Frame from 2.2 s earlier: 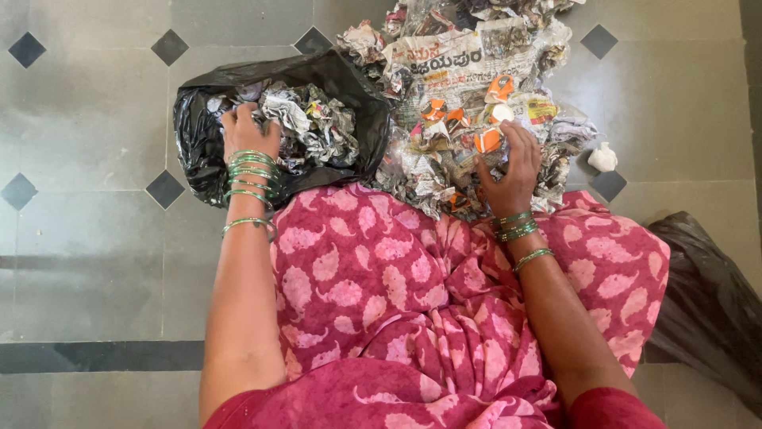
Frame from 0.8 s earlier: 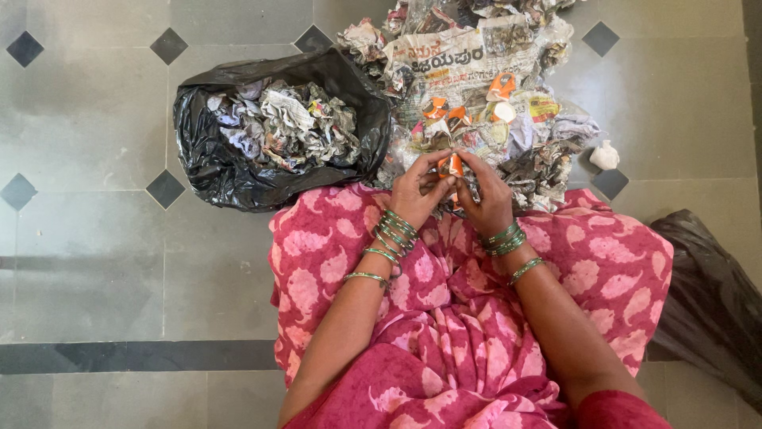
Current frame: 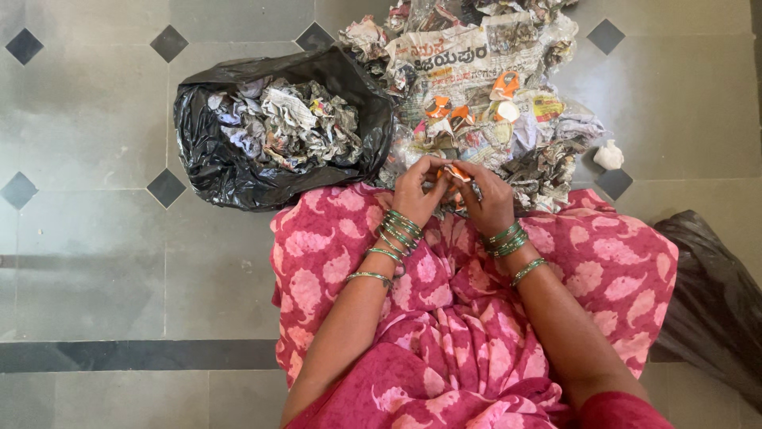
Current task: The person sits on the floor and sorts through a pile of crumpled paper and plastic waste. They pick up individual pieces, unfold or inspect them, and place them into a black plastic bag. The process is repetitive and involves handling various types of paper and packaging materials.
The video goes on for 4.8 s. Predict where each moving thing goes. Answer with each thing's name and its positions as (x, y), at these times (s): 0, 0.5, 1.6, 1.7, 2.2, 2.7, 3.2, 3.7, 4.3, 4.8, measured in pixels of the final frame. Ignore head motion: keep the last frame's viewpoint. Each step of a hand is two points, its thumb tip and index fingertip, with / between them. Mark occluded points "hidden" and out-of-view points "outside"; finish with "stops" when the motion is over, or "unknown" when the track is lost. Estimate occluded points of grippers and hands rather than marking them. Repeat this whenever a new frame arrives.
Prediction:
left hand: (447, 175)/(447, 165) (453, 173)/(462, 164) (453, 178)/(450, 171) (451, 178)/(448, 171) (453, 177)/(445, 176) (449, 169)/(460, 164) (458, 186)/(466, 161) (468, 187)/(466, 164) (459, 176)/(465, 158) (450, 170)/(460, 148)
right hand: (457, 177)/(459, 161) (473, 169)/(472, 167) (461, 175)/(469, 152) (461, 175)/(466, 154) (482, 164)/(480, 162) (477, 172)/(474, 164) (485, 168)/(477, 159) (484, 168)/(481, 159) (470, 178)/(467, 170) (454, 181)/(468, 163)

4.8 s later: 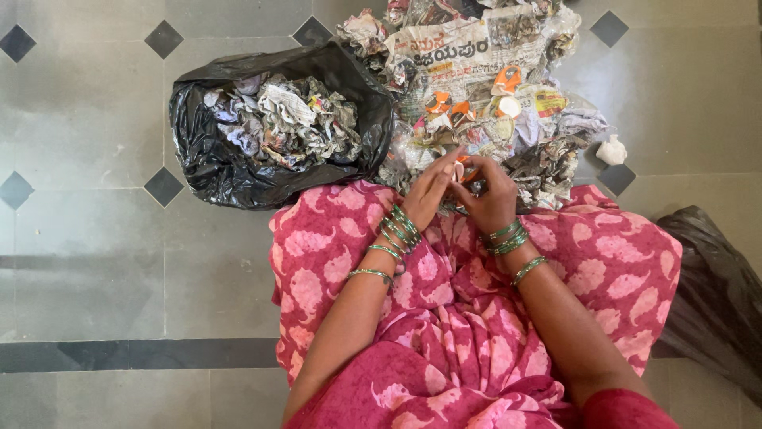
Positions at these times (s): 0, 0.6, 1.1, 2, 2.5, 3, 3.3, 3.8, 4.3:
orange and white ceramic shard: (461, 170) (451, 165) (418, 153) (300, 153) (295, 149) stops
orange and white ceramic shard with dark patch: (439, 102) (439, 102) (439, 102) (439, 102) (439, 102) (433, 109) (443, 102) (454, 178) (460, 181)
left hand: (447, 167)/(458, 145) (451, 169)/(454, 158) (419, 148)/(420, 141) (297, 144)/(276, 122) (304, 191)/(300, 192) (336, 187)/(320, 167) (445, 189)/(445, 175) (454, 187)/(450, 164) (456, 184)/(457, 172)
right hand: (451, 178)/(466, 159) (456, 171)/(465, 155) (462, 175)/(465, 148) (461, 166)/(452, 155) (454, 126)/(448, 110) (442, 115)/(429, 100) (454, 100)/(451, 90) (467, 178)/(467, 166) (475, 168)/(475, 164)

